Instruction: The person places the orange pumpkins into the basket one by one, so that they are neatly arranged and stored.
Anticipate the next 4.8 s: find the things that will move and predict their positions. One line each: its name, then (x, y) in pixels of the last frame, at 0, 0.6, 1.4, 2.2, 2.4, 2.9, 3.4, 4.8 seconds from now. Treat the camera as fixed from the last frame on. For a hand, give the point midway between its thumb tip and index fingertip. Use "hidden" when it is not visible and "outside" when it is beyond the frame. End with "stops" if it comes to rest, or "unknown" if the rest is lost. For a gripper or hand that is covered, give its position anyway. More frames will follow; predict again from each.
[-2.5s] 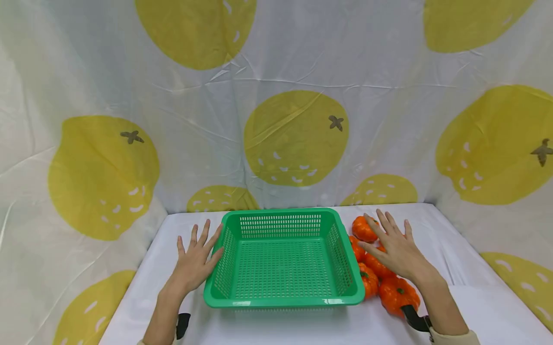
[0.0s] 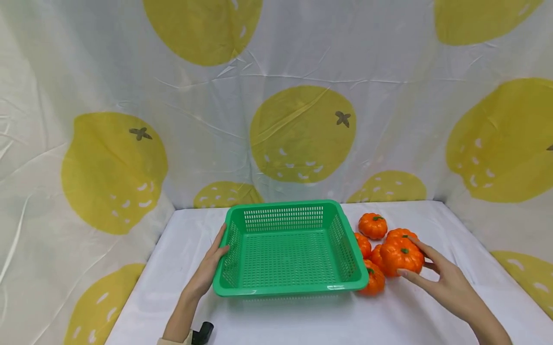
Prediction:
small orange pumpkin: (402, 257) (306, 204) (253, 227) (252, 239) stops
right hand: (412, 255) (315, 202) (258, 225) (259, 236) (258, 236) (263, 230) (325, 214) (413, 236)

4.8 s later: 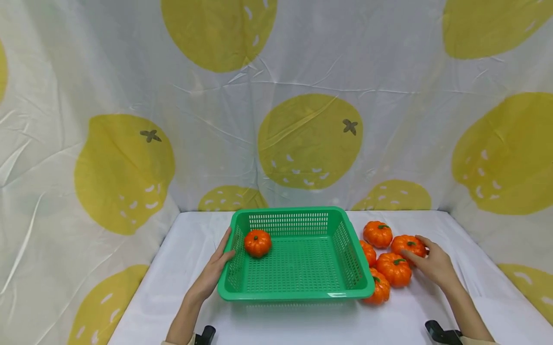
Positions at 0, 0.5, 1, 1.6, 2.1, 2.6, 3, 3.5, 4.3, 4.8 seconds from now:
small orange pumpkin: (408, 248) (393, 226) (365, 210) (325, 206) (294, 215) (285, 227) (285, 238) stops
right hand: (418, 244) (402, 222) (374, 205) (331, 200) (301, 211) (288, 225) (288, 235) (290, 242) (290, 238) (291, 230)

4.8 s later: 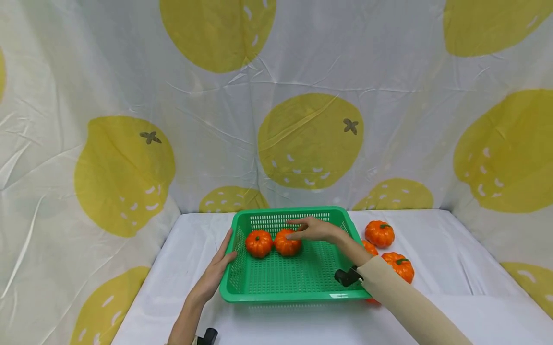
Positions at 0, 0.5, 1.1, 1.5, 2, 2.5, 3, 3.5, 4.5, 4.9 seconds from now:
small orange pumpkin: (379, 234) (379, 234) (379, 234) (381, 233) (381, 233) (388, 235) (374, 218) (356, 206) (313, 209) (307, 217)
right hand: (292, 231) (338, 196) (385, 217) (385, 227) (384, 230) (392, 231) (378, 214) (359, 200) (314, 205) (309, 213)

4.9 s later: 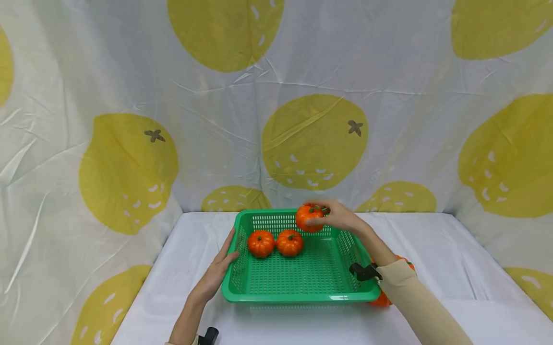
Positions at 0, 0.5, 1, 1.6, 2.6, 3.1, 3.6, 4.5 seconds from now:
small orange pumpkin: (310, 218) (315, 230) (319, 243) stops
right hand: (312, 214) (316, 227) (318, 238) (321, 242) (323, 226) (369, 220) (408, 248) (408, 268)

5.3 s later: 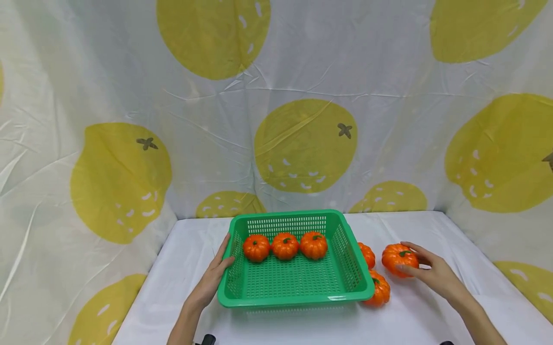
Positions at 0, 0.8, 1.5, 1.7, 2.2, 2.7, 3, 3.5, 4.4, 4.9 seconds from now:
small orange pumpkin: (400, 260) (349, 234) (307, 245) (293, 251) (275, 267) (276, 279) (276, 280) (275, 280) (257, 281) (254, 282)
right hand: (408, 255) (358, 227) (313, 239) (299, 245) (277, 262) (277, 277) (277, 277) (279, 277) (265, 279) (262, 279)

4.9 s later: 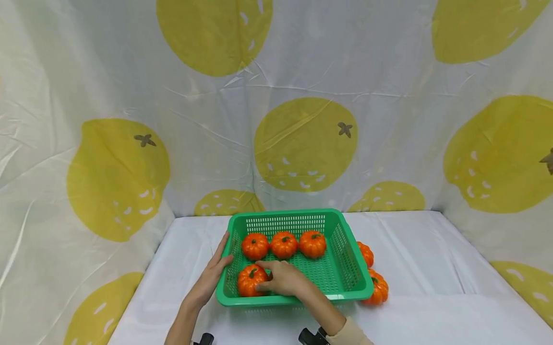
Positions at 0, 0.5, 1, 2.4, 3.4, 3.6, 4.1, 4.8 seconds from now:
small orange pumpkin: (365, 254) (365, 254) (365, 254) (365, 254) (367, 253) (370, 254) (374, 254) (388, 261)
right hand: (261, 277) (261, 276) (299, 247) (371, 251) (377, 255) (382, 256) (381, 253) (397, 261)

